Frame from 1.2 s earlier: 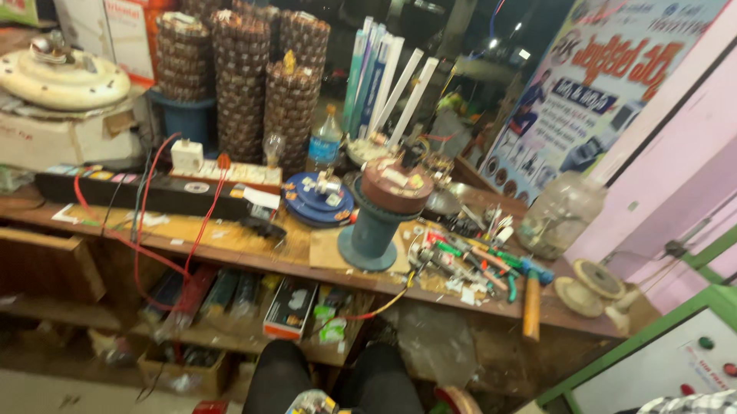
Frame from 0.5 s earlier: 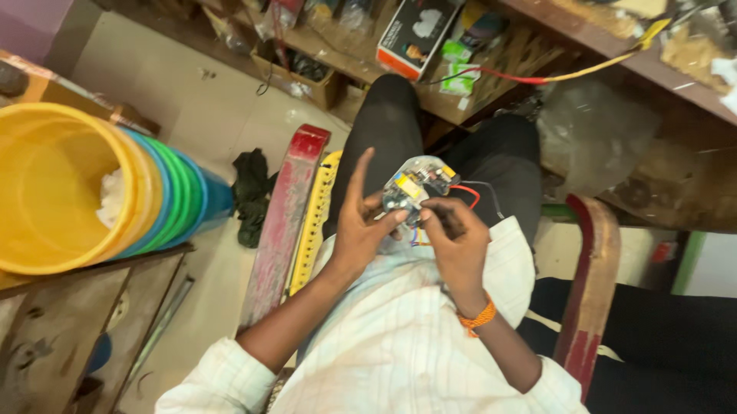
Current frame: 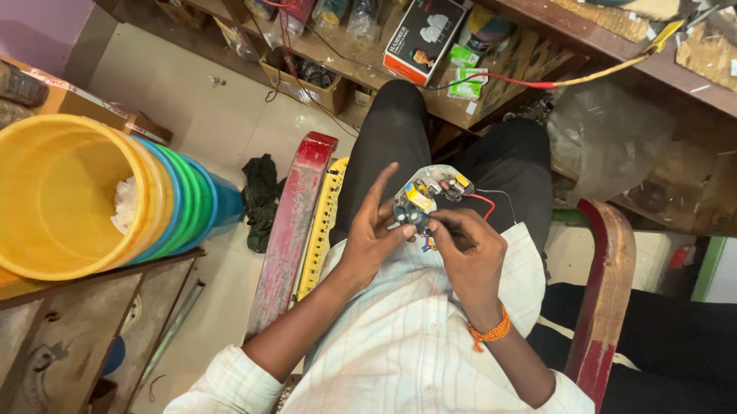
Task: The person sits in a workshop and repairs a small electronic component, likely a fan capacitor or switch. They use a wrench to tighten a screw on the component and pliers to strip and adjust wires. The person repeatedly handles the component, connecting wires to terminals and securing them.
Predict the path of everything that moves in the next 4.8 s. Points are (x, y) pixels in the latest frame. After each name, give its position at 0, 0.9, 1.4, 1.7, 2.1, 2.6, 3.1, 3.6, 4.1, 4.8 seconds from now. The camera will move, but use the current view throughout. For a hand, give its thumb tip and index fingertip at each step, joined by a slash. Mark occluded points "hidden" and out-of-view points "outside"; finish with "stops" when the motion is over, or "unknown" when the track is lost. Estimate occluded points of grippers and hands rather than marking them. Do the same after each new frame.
left hand: (415, 231)/(393, 166) (413, 234)/(411, 191) (416, 239)/(412, 196) (417, 241)/(412, 199) (417, 240)/(416, 201) (419, 240)/(419, 204) (420, 239)/(420, 200) (421, 241)/(424, 202) stops

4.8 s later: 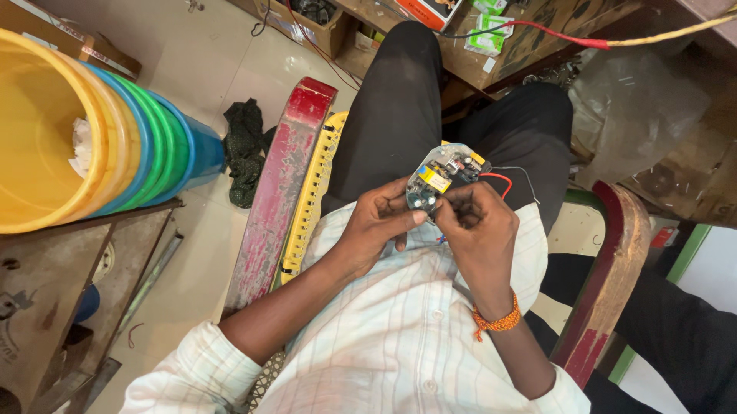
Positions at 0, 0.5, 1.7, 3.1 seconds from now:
left hand: (421, 216)/(429, 176) (418, 211)/(425, 182) (414, 206)/(422, 180) (416, 212)/(409, 160)

